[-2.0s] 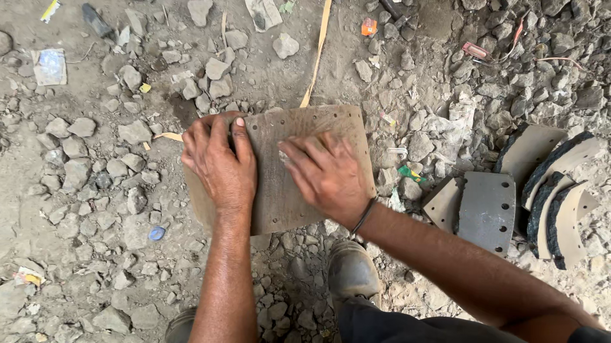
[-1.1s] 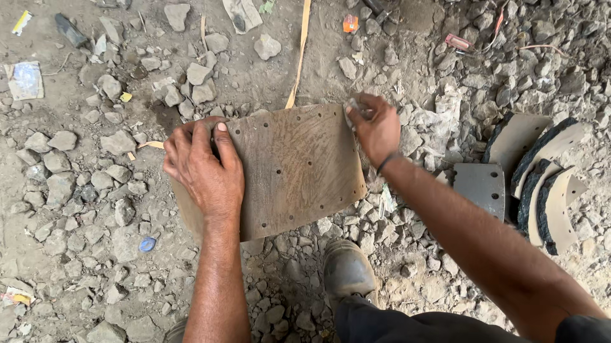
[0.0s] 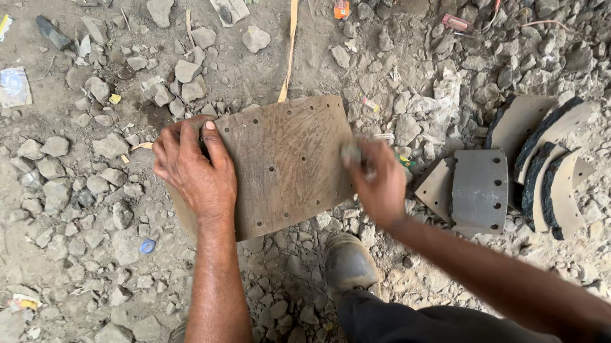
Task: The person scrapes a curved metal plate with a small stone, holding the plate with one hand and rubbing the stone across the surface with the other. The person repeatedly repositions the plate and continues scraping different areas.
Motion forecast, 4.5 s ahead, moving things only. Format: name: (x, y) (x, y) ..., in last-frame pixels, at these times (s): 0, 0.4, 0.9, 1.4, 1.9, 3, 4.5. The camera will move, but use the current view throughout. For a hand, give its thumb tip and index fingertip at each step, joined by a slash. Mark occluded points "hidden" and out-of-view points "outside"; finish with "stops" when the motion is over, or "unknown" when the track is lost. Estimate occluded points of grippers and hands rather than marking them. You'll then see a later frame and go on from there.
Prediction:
small grey scraping stone: (351, 154) (352, 146) (311, 191) hidden hidden (295, 159) (274, 163)
left hand: (210, 130)/(208, 125) (212, 124)/(206, 121) (218, 118)/(212, 115) stops
right hand: (348, 154)/(349, 142) (347, 151)/(349, 139) (314, 198)/(306, 187) (288, 200)/(262, 183) (301, 200)/(287, 187) (303, 162)/(307, 139) (287, 165)/(267, 146)

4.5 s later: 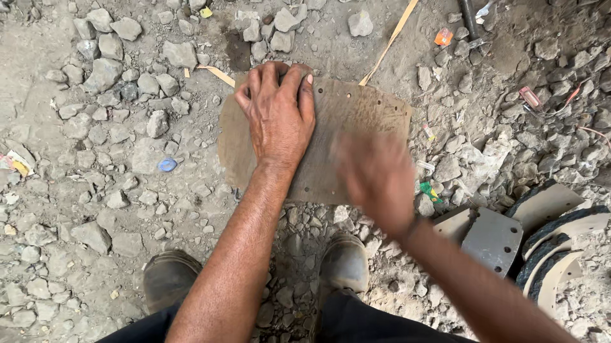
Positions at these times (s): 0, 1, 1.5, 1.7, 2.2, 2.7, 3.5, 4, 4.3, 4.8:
small grey scraping stone: (339, 146) hidden hidden (386, 105) (392, 106) (394, 120) (375, 167) (371, 168) (373, 158) (369, 147)
right hand: (348, 153)/(343, 127) (342, 153)/(333, 126) (365, 149)/(365, 132) (380, 118)/(389, 104) (387, 121)/(401, 101) (392, 131)/(397, 119) (378, 169)/(383, 157) (376, 175)/(377, 166) (376, 167)/(375, 151) (369, 161)/(367, 144)

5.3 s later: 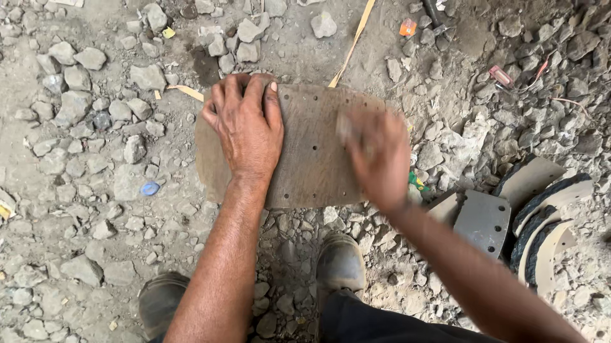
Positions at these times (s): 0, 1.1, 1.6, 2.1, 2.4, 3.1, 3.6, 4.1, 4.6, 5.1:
small grey scraping stone: (345, 126) (348, 187) (347, 154) (346, 119) (345, 98) (353, 169) (355, 167) (348, 108) (325, 134) (330, 136)
left hand: (272, 88)/(263, 81) (271, 89)/(265, 83) (272, 89)/(265, 83) (272, 86)/(265, 81) (273, 87)/(267, 82) (271, 89)/(266, 84) (272, 88)/(266, 81) (270, 89)/(263, 81) (284, 108)/(278, 92) (334, 150)/(329, 127)
right hand: (348, 145)/(345, 123) (350, 186)/(349, 172) (339, 179)/(332, 162) (333, 184)/(323, 167) (340, 117)/(339, 97) (355, 171)/(359, 160) (353, 167)/(354, 152) (341, 118)/(341, 100) (345, 99)/(342, 88) (346, 71)/(320, 81)

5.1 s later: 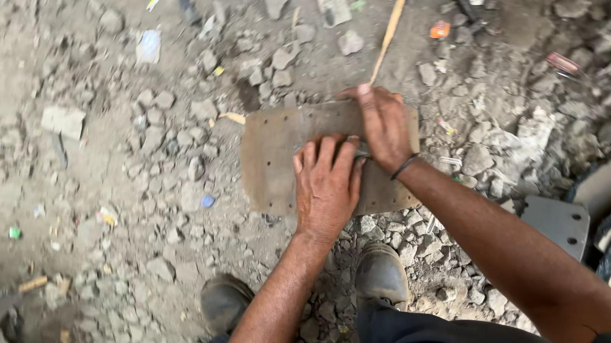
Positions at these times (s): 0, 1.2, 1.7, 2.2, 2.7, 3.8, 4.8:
small grey scraping stone: (355, 149) (250, 125) (251, 127) (273, 119) (298, 113) (290, 117) (266, 117)
left hand: (360, 161)/(353, 140) (260, 124)/(244, 120) (259, 120)/(249, 116) (278, 117)/(268, 108) (303, 113)/(290, 105) (291, 118)/(276, 112) (273, 112)/(264, 115)
right hand: (365, 86)/(345, 97) (357, 87)/(353, 99) (353, 87)/(355, 104) (349, 90)/(358, 109) stops

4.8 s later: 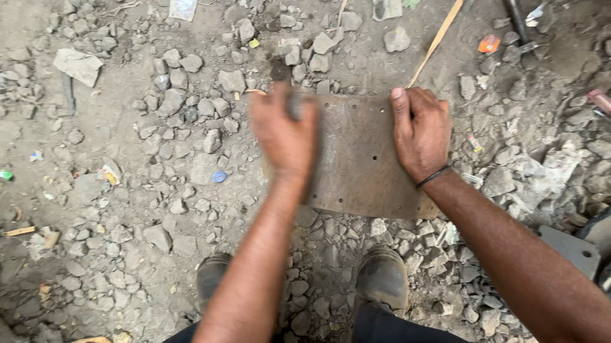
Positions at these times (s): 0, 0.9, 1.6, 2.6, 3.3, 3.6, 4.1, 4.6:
curved rusty metal plate with holes: (353, 155) (358, 155) (355, 155) (354, 157) (337, 159) (351, 164) (359, 157) (358, 156)
small grey scraping stone: (299, 103) (335, 106) (309, 108) (275, 103) (288, 128) (324, 166) (305, 163) (294, 162)
left hand: (308, 99)/(297, 100) (345, 106)/(329, 93) (310, 102)/(299, 105) (294, 99)/(275, 91) (299, 132)/(282, 131) (336, 159)/(311, 146) (311, 155)/(298, 158) (294, 155)/(284, 159)
right hand: (395, 89)/(400, 111) (398, 90)/(400, 106) (400, 87)/(401, 107) (395, 93)/(398, 111) (376, 106)/(371, 113) (389, 102)/(383, 106) (403, 92)/(403, 111) (404, 90)/(405, 112)

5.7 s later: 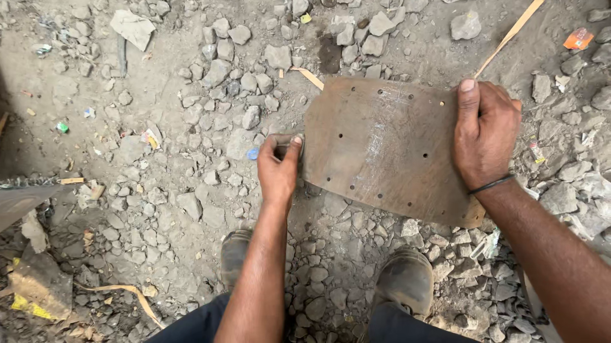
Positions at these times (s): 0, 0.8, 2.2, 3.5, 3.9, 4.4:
curved rusty metal plate with holes: (401, 151) (400, 149) (407, 139) (396, 156) (406, 162) (406, 162)
small grey scraping stone: (284, 144) (314, 145) (327, 84) hidden (417, 136) (400, 155)
left hand: (299, 136)/(296, 137) (320, 137)/(310, 133) (335, 84)/(327, 82) (440, 148)/(440, 128) (412, 154)/(407, 131) (265, 12)/outside
right hand: (470, 82)/(463, 111) (466, 81)/(461, 104) (459, 79)/(455, 92) (521, 72)/(485, 80) outside/(583, 104) outside

